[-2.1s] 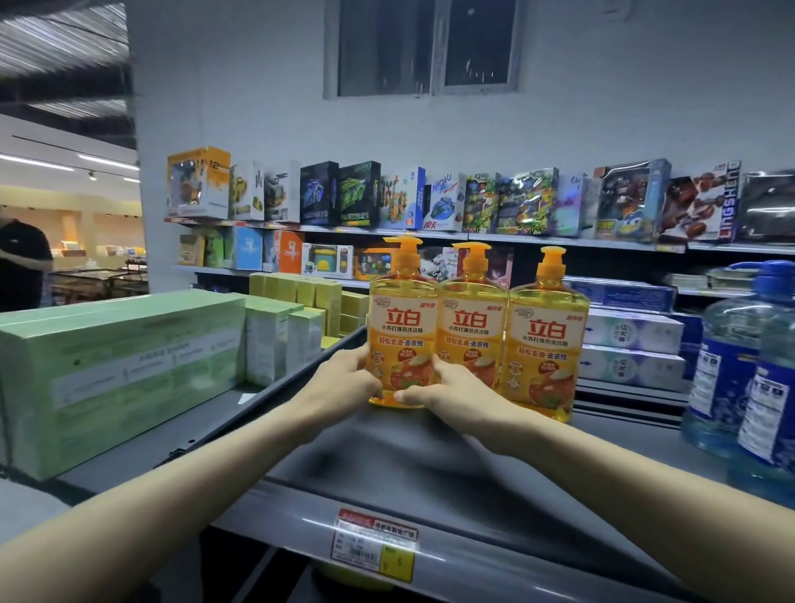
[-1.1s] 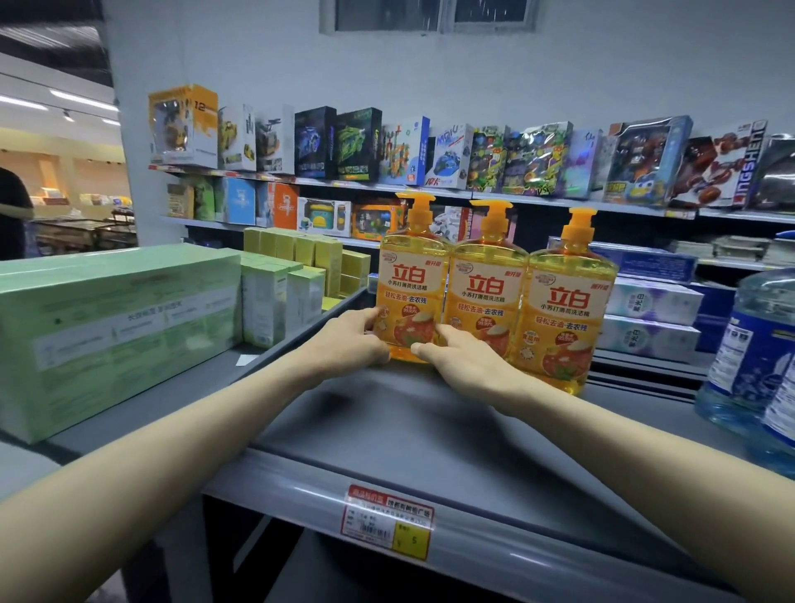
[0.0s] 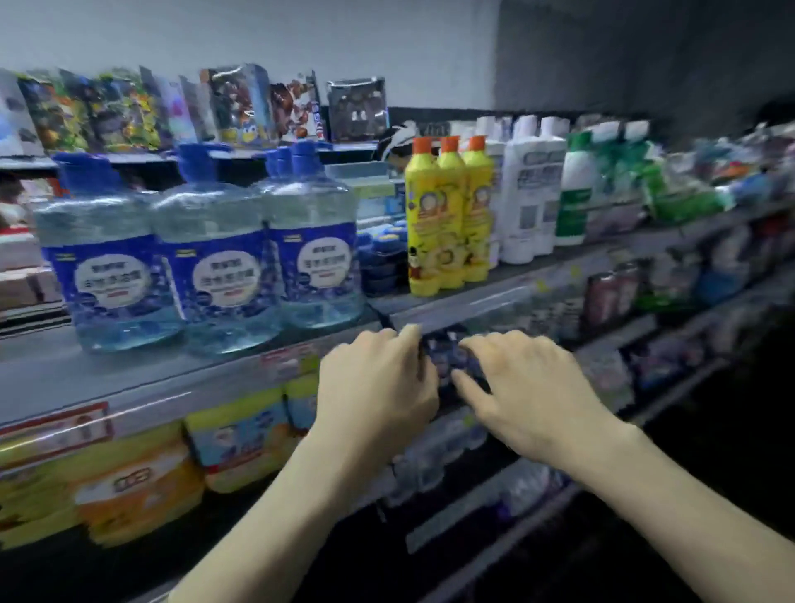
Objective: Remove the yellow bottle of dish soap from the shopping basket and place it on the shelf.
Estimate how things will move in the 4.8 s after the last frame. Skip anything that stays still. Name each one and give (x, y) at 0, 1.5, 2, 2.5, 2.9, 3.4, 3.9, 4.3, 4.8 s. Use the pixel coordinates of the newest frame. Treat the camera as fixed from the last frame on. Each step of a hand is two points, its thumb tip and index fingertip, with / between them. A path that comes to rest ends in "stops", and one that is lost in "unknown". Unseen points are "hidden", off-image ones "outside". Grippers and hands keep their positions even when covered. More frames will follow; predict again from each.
left hand: (431, 351)/(417, 345) outside outside outside outside outside outside outside outside
right hand: (449, 369)/(462, 349) outside outside outside outside outside outside outside outside

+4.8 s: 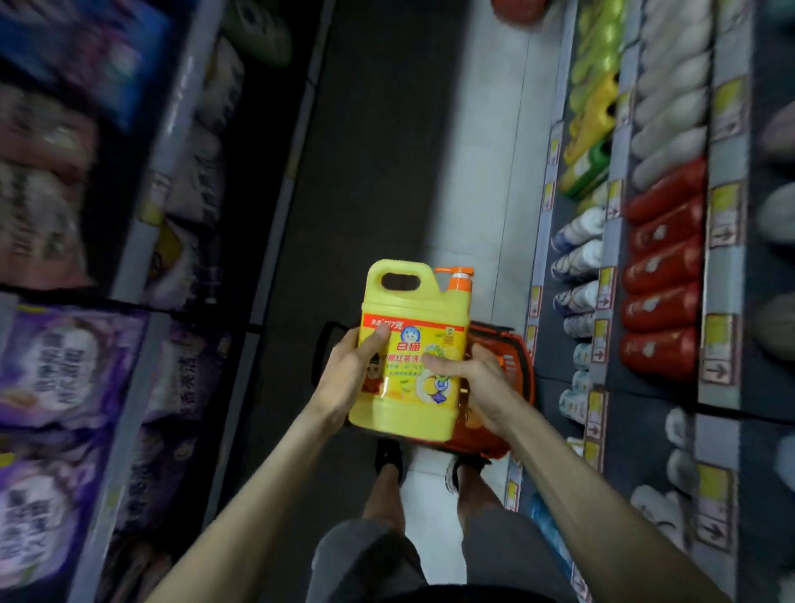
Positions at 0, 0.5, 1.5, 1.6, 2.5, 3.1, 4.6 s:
yellow dish soap jug with orange pump: (411, 353) (265, 253) hidden hidden hidden hidden hidden
left hand: (388, 329)/(389, 335) (167, 233)/(185, 206) unknown
right hand: (416, 367)/(430, 348) (262, 292)/(297, 226) unknown

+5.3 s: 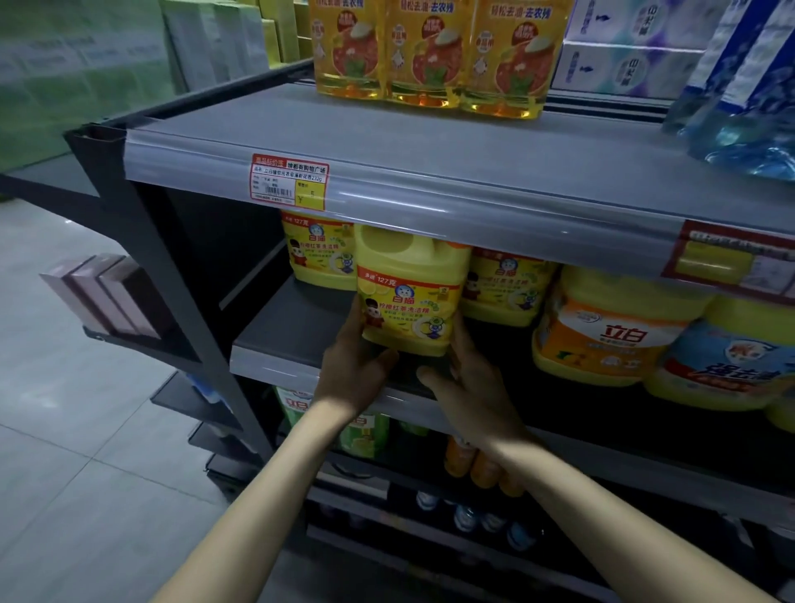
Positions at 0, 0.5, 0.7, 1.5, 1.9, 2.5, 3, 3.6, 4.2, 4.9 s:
yellow dish soap jug with orange pump: (407, 290) (407, 264) (406, 260) (408, 258) (410, 261) (410, 261) hidden hidden hidden hidden
left hand: (394, 353)/(372, 285) (396, 312)/(365, 257) (396, 307)/(367, 256) (401, 312)/(375, 268) (399, 338)/(405, 325) (666, 538)/(640, 542) outside outside outside outside
right hand: (414, 368)/(450, 300) (410, 328)/(458, 270) (412, 321)/(452, 268) (403, 320)/(432, 284) (409, 341)/(419, 312) (715, 567)/(718, 556) outside unknown

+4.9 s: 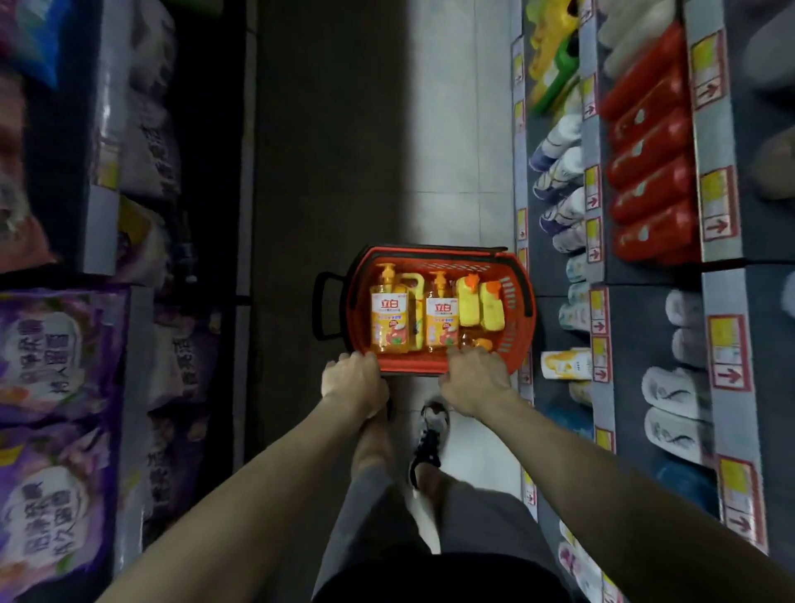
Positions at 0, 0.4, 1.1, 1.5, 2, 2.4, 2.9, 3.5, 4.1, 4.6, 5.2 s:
orange pump bottle of dish soap: (390, 315) (390, 315) (389, 310) (398, 315) (409, 306) (413, 261) (403, 78) hidden hidden hidden hidden
left hand: (375, 376)/(368, 362) (378, 341)/(371, 331) (390, 309)/(378, 309) (389, 317)/(390, 313) (405, 300)/(402, 302) (404, 238)/(405, 253) (368, 18)/(380, 36) unknown
right hand: (443, 371)/(453, 351) (420, 332)/(427, 320) (390, 313)/(403, 310) (393, 315)/(399, 314) (402, 308)/(413, 300) (406, 254)/(428, 255) (403, 86)/(428, 62) unknown

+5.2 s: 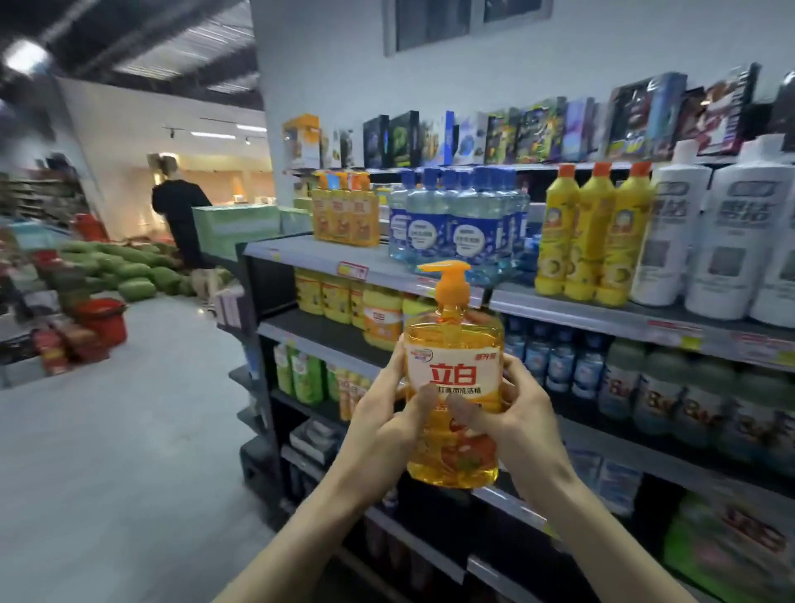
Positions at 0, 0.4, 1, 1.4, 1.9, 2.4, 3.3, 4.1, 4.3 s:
orange pump bottle of dish soap: (453, 390) (352, 311) (325, 245) (301, 218) (308, 210) (310, 214) (297, 209) stops
left hand: (439, 376)/(426, 329) (341, 303)/(334, 273) (318, 241)/(316, 222) (292, 213)/(287, 191) (302, 205)/(295, 183) (305, 205)/(303, 191) (292, 228)/(297, 205) (295, 229)/(298, 208) (297, 229)/(302, 212)
right hand: (444, 401)/(473, 356) (347, 318)/(372, 288) (321, 251)/(339, 230) (298, 228)/(320, 205) (303, 217)/(320, 197) (304, 217)/(319, 201) (289, 223)/(307, 207) (299, 223)/(318, 209) (304, 230)/(318, 232)

